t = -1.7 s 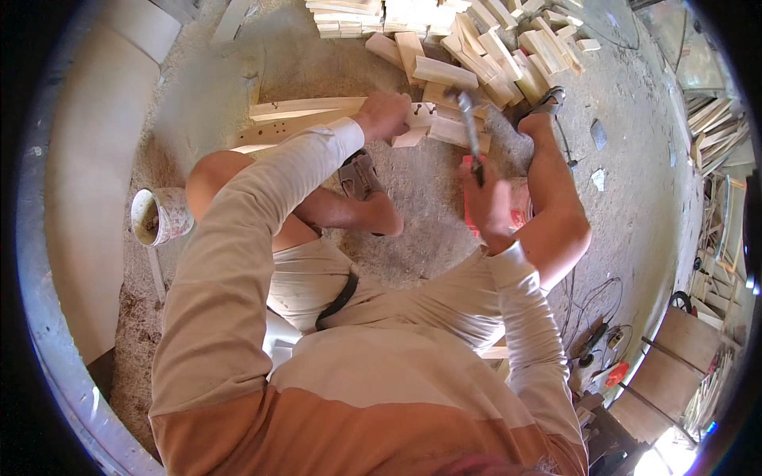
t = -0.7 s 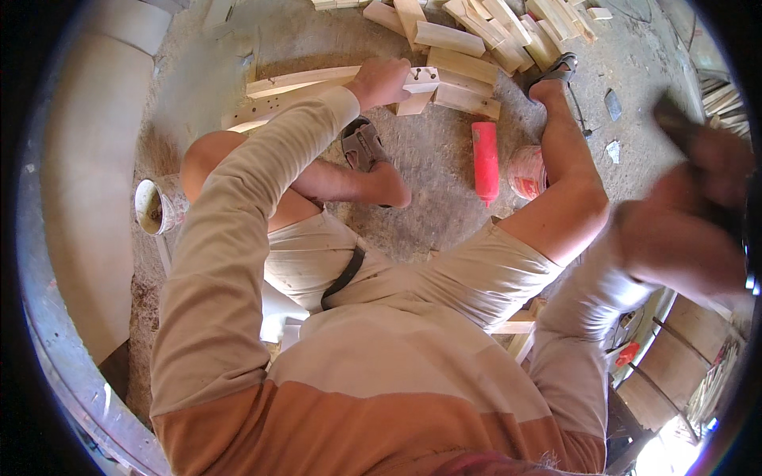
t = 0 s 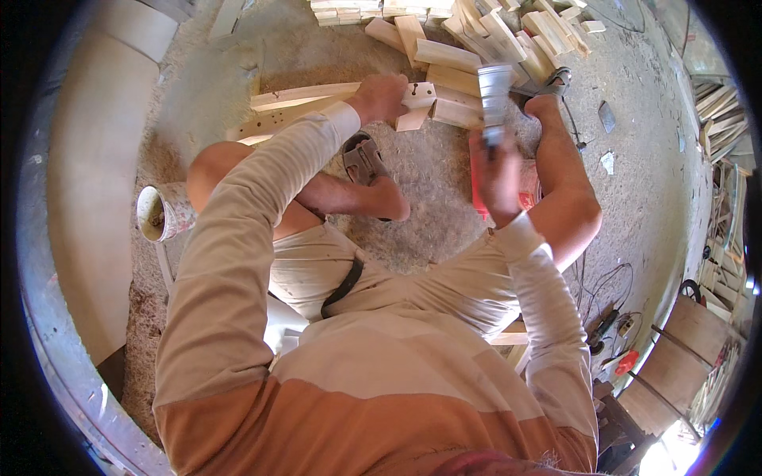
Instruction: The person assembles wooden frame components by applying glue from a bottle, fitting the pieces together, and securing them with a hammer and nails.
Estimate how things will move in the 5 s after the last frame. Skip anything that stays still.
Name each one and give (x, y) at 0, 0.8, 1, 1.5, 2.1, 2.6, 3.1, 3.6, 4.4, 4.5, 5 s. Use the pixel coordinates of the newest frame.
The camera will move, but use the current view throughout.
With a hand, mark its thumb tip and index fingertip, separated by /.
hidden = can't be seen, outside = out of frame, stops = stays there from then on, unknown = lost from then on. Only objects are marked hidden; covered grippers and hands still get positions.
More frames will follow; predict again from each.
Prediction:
claw hammer: (494, 113) (452, 125) (462, 107) (441, 99) (454, 94) (677, 147) (669, 97) (480, 58) (683, 93) (656, 150) (491, 89)
curved wooden frame piece with end block: (336, 106) (334, 105) (330, 106) (338, 108) (335, 104) (321, 101) stops
left hand: (404, 110)/(398, 93) (399, 110)/(393, 82) (391, 120)/(385, 98) (397, 130)/(391, 107) (398, 123)/(390, 99) (391, 108)/(382, 89) (389, 107)/(380, 90) (390, 110)/(380, 94) (390, 105)/(381, 89) stops
right hand: (477, 139)/(486, 134) (456, 162)/(471, 155) (467, 140)/(478, 134) (454, 120)/(462, 121) (468, 118)/(477, 109) (694, 143)/(656, 121) (609, 79)/(614, 65) (484, 124)/(495, 120) (619, 85)/(597, 93) (549, 114)/(540, 115) (484, 125)/(488, 133)

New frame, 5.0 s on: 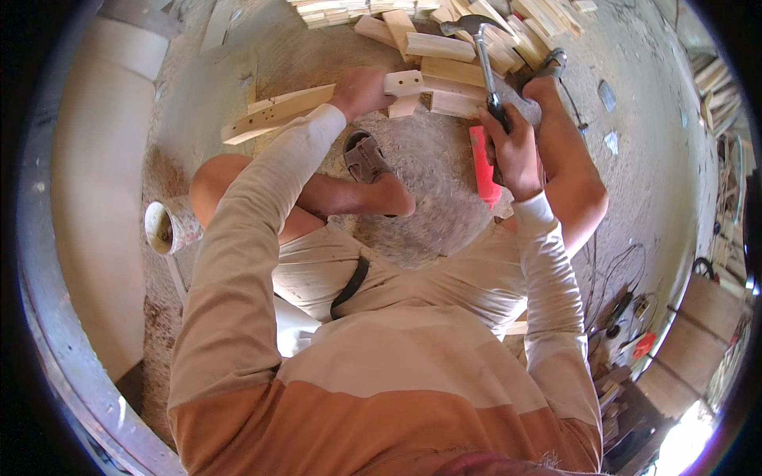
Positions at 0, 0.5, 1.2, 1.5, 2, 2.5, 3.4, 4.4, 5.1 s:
claw hammer: (488, 77) (451, 137) (450, 172) (449, 185) stops
curved wooden frame piece with end block: (321, 102) (323, 102) (379, 84) (421, 100) (415, 1) outside (469, 51) (421, 35) (446, 67)
short wooden block: (439, 46) (439, 46) (439, 46) (439, 46) (439, 46) (439, 50) (403, 65) (352, 77) (397, 99)
red glue bottle: (485, 167) (485, 167) (485, 167) (485, 167) (485, 167) (485, 167) (485, 167) (478, 152) (579, 30)
left hand: (392, 100)/(383, 83) (392, 103)/(378, 84) (437, 86)/(412, 71) (449, 102)/(431, 64) (355, 79)/(347, 61) (320, 42)/(315, 35) (387, 123)/(372, 84) (364, 109)/(349, 77) (386, 129)/(368, 88)
right hand: (484, 115)/(489, 123) (440, 145)/(445, 159) (409, 153)/(425, 139) (397, 112)/(405, 106) outside (426, 57)/(428, 31) (372, 89)/(423, 65) (471, 151)/(489, 146) (560, 58)/(575, 20)

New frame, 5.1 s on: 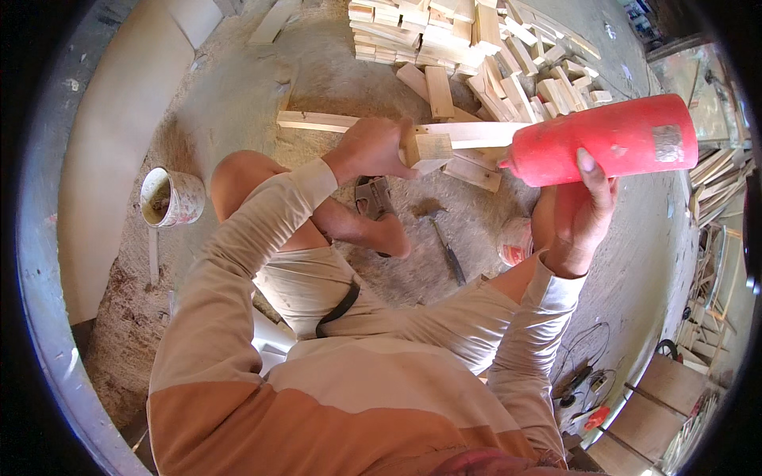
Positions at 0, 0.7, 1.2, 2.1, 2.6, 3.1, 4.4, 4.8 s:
curved wooden frame piece with end block: (476, 134) (451, 167) (453, 163) (456, 148) (475, 101) (485, 90) (486, 90) (475, 82)
short wooden block: (429, 151) (431, 154) (431, 155) (433, 152) (400, 108) (407, 116) (417, 169) (416, 167)
red glue bottle: (601, 142) (524, 98) (516, 93) (539, 117) (429, 246) (414, 230) stops
left hand: (411, 175)/(404, 134) (415, 179)/(412, 136) (414, 180)/(410, 140) (411, 178)/(406, 136) (412, 150)/(408, 121) (416, 146)/(411, 123) (403, 127)/(410, 111) (407, 132)/(411, 113)
right hand: (578, 154)/(595, 123) (494, 119)/(515, 91) (485, 110)/(507, 88) (505, 134)/(529, 114) (432, 258)/(437, 238) (420, 162)/(452, 128) (437, 202)/(457, 165) (436, 201)/(456, 164)

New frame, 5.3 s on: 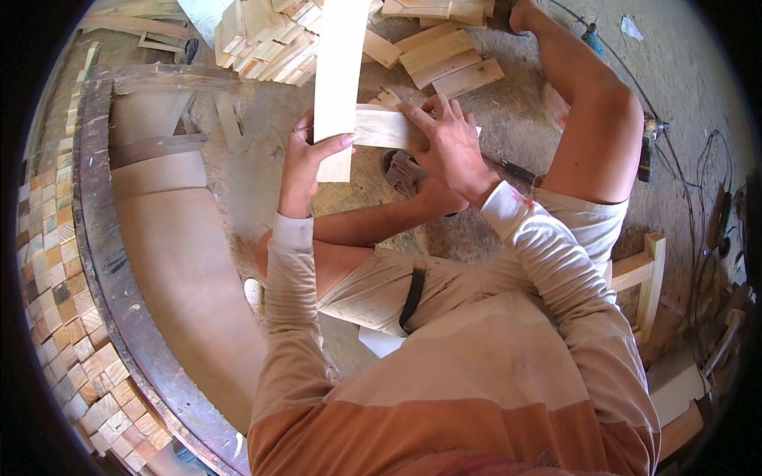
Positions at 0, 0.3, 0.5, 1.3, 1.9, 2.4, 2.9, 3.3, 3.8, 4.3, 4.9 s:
curved wooden frame piece with end block: (342, 54) (355, 58) (363, 59) (373, 35) (295, 12) (307, 11) (328, 32) (384, 37) (423, 39) (445, 48) (448, 59)
short wooden block: (402, 129) (411, 134) (407, 135) (413, 127) (430, 101) (433, 107) (425, 114) (395, 110) (396, 113) (412, 104) (412, 118)
left hand: (350, 136)/(338, 109) (359, 140)/(349, 118) (364, 142)/(359, 126) (366, 142)/(349, 109) (332, 113)/(321, 89) (342, 115)/(333, 93) (350, 123)/(342, 99) (363, 122)/(354, 97) (372, 119)/(356, 104) (394, 109)/(376, 97) (414, 110)/(389, 101)
right hand: (428, 148)/(406, 108) (416, 156)/(408, 113) (394, 158)/(408, 123) (374, 128)/(381, 100) (345, 98)/(367, 77) (356, 104)/(370, 82) (359, 111)/(373, 87) (370, 115)/(374, 89) (383, 116)/(378, 97) (402, 108)/(395, 87) (411, 111)/(408, 91)

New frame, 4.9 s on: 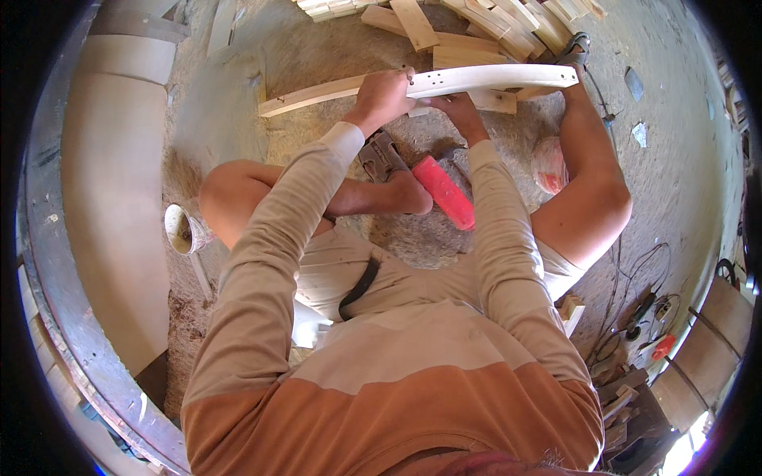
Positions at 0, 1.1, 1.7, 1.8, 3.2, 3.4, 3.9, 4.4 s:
claw hammer: (460, 169) (469, 151) (485, 102) (485, 103) hidden (745, 194) hidden (521, 60)
left hand: (429, 104)/(409, 82) (419, 94)/(418, 80) (418, 93)/(416, 78) (418, 93)/(416, 78) (407, 96)/(408, 78) (410, 95)/(408, 79) (411, 99)/(405, 79) (416, 99)/(411, 85)
right hand: (424, 102)/(428, 82) (466, 162)/(471, 160) (487, 148)/(502, 140) (487, 147)/(501, 139) unknown

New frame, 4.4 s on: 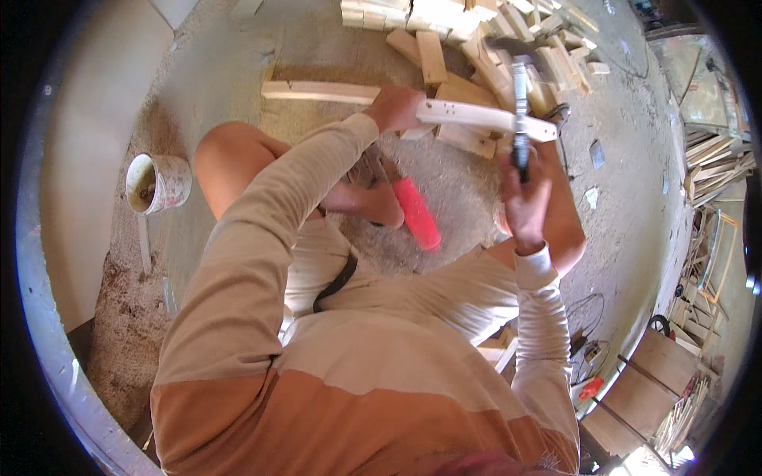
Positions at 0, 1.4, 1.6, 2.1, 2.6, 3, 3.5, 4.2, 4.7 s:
claw hammer: (520, 113) (502, 131) (490, 154) (455, 162) (499, 160) (572, 151) (612, 290) (515, 279) (515, 279)
curved wooden frame piece with end block: (479, 115) (473, 110) (476, 109) (473, 110) (479, 107) (473, 112) (469, 101) stops
left hand: (417, 121)/(416, 107) (407, 117)/(411, 102) (404, 115)/(411, 97) (403, 117)/(409, 100) (421, 122)/(422, 100) (425, 123)/(413, 107) (406, 102)/(398, 85) (455, 119)/(449, 107) (473, 143)/(469, 134)
right hand: (502, 158)/(507, 164) (495, 176)/(503, 172) (516, 181)/(518, 165) (495, 160)/(491, 152) (524, 186)/(528, 173) (556, 192)/(562, 181) (580, 282)/(575, 284) (542, 220)/(547, 214) (525, 211)/(525, 211)

